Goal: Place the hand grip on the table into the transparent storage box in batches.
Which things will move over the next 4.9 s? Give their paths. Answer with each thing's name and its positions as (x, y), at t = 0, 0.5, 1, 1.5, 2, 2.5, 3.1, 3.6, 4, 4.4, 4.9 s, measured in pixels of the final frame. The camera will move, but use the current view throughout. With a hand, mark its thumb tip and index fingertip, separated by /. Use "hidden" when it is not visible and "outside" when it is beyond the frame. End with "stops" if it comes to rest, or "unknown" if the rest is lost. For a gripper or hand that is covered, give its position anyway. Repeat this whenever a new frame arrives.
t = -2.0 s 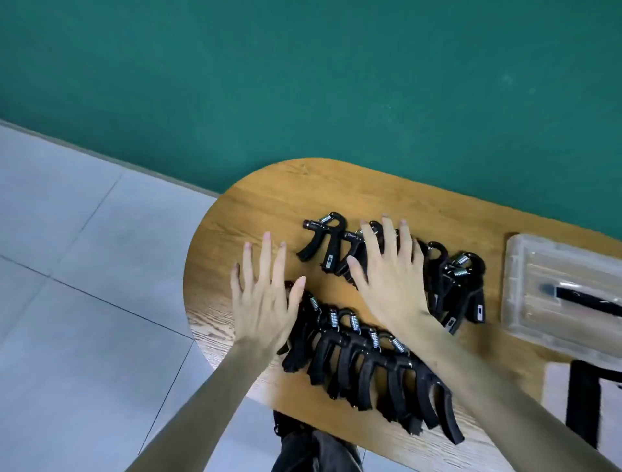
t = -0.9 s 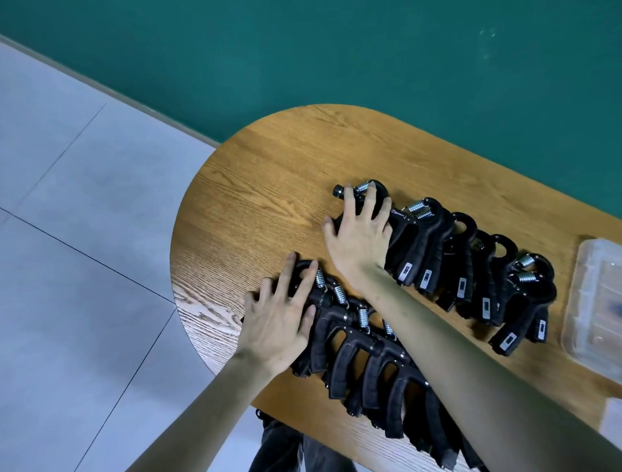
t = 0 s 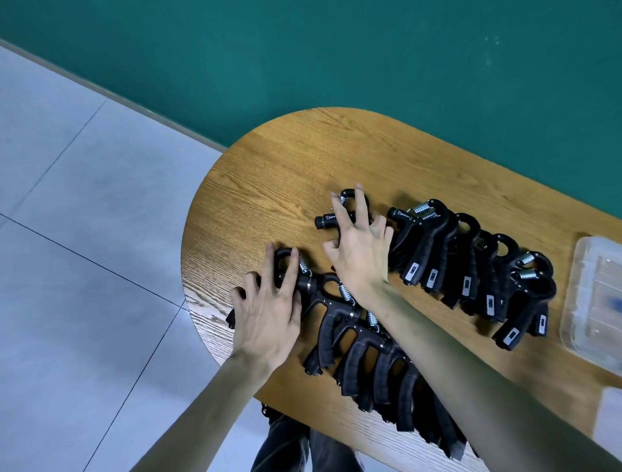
black hand grip: (354, 228) (472, 304) outside outside outside outside stops
black hand grip: (274, 290) (362, 302) outside outside outside outside outside stops
left hand: (296, 293)/(288, 247) (380, 304)/(376, 252) outside outside outside outside outside outside (398, 333)/(377, 297) (363, 316)/(342, 276) (344, 318)/(336, 275)
right hand: (335, 242)/(338, 193) (446, 323)/(460, 264) outside outside outside outside outside outside (440, 330)/(453, 296) (398, 260)/(418, 230) (376, 248)/(404, 215)

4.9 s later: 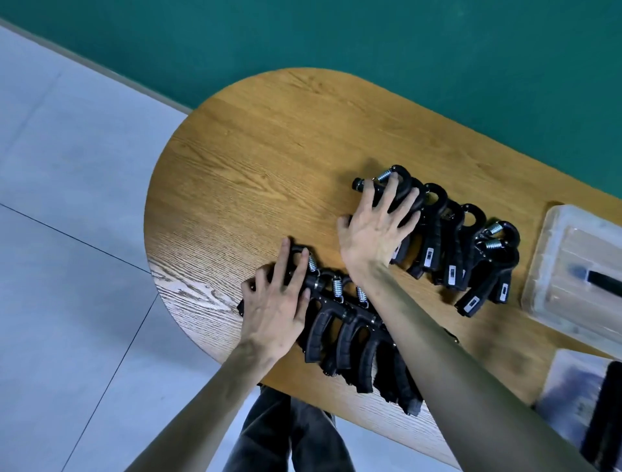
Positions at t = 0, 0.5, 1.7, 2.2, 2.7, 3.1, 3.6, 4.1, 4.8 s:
black hand grip: (382, 200) (366, 212) outside outside outside outside stops
black hand grip: (282, 283) (281, 283) (594, 387) outside outside outside outside stops
left hand: (309, 290)/(300, 248) (306, 288)/(298, 245) (606, 395)/(619, 336) outside outside (605, 429)/outside outside outside (384, 315)/(365, 279)
right hand: (344, 220)/(372, 185) (352, 229)/(358, 183) outside outside outside outside outside outside (438, 307)/(456, 281)

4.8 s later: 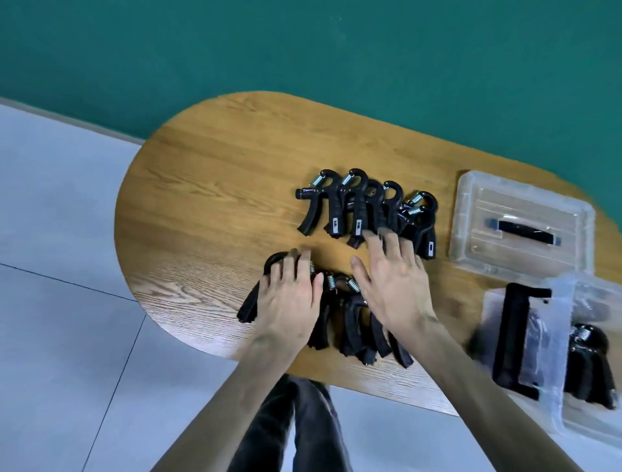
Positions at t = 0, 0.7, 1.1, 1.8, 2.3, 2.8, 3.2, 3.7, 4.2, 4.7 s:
black hand grip: (322, 200) (324, 197) (323, 198) (354, 227) (479, 294) outside outside (606, 361) (607, 361) (597, 358)
black hand grip: (268, 286) (268, 288) (270, 288) (275, 275) (381, 290) (598, 342) (591, 352) (542, 340) (541, 342) outside
left hand: (318, 274)/(304, 251) (291, 288)/(276, 258) (289, 291)/(277, 251) (291, 273)/(278, 236) (405, 292)/(397, 246) (621, 351)/outside (607, 360)/(610, 312) (548, 347)/(563, 304) (551, 347)/(569, 305) outside
right hand: (359, 260)/(373, 239) (296, 206)/(314, 171) (306, 215)/(309, 179) (340, 250)/(340, 203) (456, 316)/(473, 259) outside outside (597, 370)/(603, 331) (593, 362)/(608, 325) outside

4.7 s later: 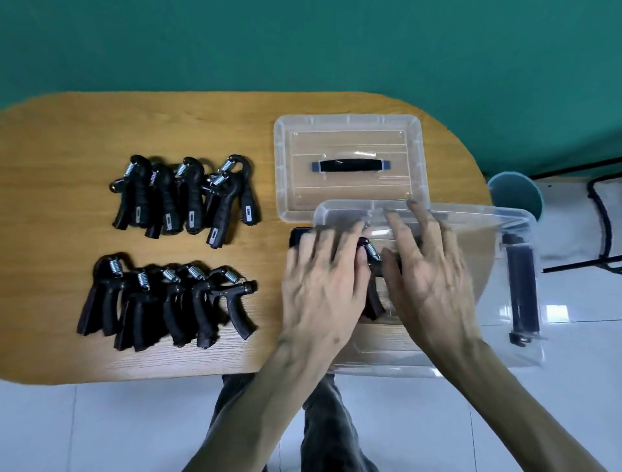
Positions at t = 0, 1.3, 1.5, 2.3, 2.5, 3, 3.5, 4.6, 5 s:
black hand grip: (133, 190) (133, 190) (133, 190) (127, 191) (128, 197) (136, 200) (196, 229) (452, 286) (431, 273)
black hand grip: (101, 292) (101, 292) (101, 292) (94, 288) (90, 287) (66, 275) (108, 268) (375, 278) (366, 272)
left hand: (357, 248)/(352, 220) (97, 284)/(80, 256) (111, 290)/(77, 259) (115, 289)/(75, 252) (110, 287)/(74, 250) (87, 269)/(54, 234) (129, 266)/(109, 227) (386, 283)/(384, 239) (374, 271)/(370, 233)
right hand: (395, 248)/(397, 209) (88, 219)/(99, 184) (94, 210)/(104, 175) (113, 215)/(106, 175) (120, 217)/(100, 175) (129, 226)/(107, 183) (187, 254)/(168, 205) (437, 307)/(446, 257) (422, 283)/(422, 242)

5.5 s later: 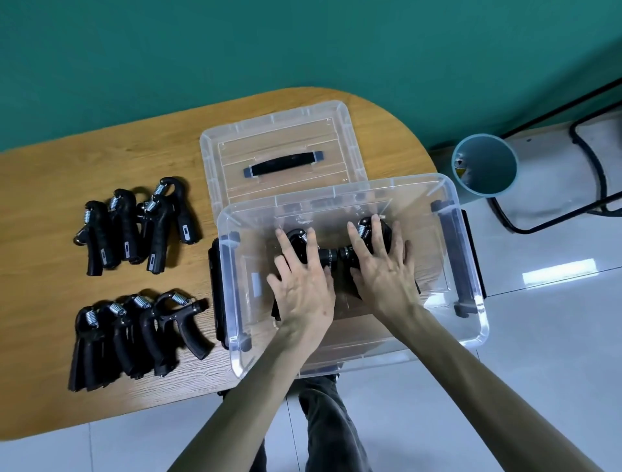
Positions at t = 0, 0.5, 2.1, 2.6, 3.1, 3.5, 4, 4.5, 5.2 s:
black hand grip: (301, 268) (280, 276) hidden hidden hidden hidden hidden hidden hidden
black hand grip: (98, 236) (98, 236) hidden (99, 236) (120, 240) (219, 233) (379, 254) (375, 256) (371, 258)
black hand grip: (86, 346) (86, 346) hidden (104, 343) (79, 312) (130, 274) (285, 268) (299, 271) (294, 269)
left hand: (320, 267)/(304, 226) (269, 254)/(265, 220) unknown
right hand: (359, 267)/(354, 222) (311, 250)/(307, 206) unknown

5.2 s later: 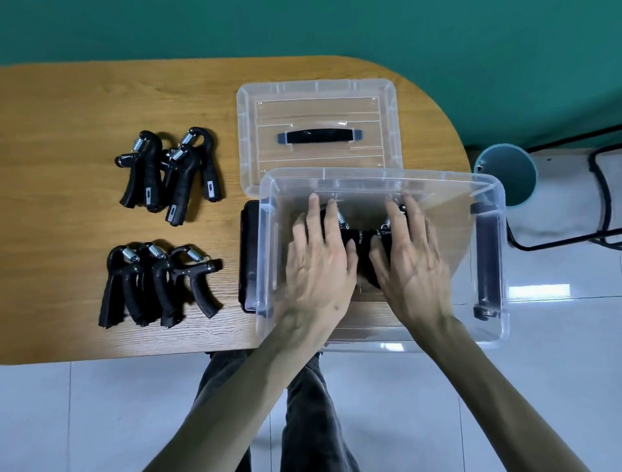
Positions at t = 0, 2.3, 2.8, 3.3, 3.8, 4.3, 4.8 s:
black hand grip: (143, 167) (153, 177) (181, 186) (262, 183) (430, 227) (417, 246) (413, 242)
black hand grip: (119, 284) (96, 281) (96, 246) (160, 221) (320, 220) (340, 246) (338, 245)
left hand: (348, 238)/(327, 201) (126, 275)/(97, 242) (127, 238)/(92, 204) (192, 218)/(150, 170) (350, 223)/(324, 162) (354, 248)/(344, 203) (353, 254)/(343, 209)
right hand: (380, 238)/(391, 202) (139, 198)/(129, 162) (163, 209)/(148, 161) (236, 215)/(229, 149) (395, 250)/(408, 188) (403, 265)/(407, 217) (392, 256)/(401, 214)

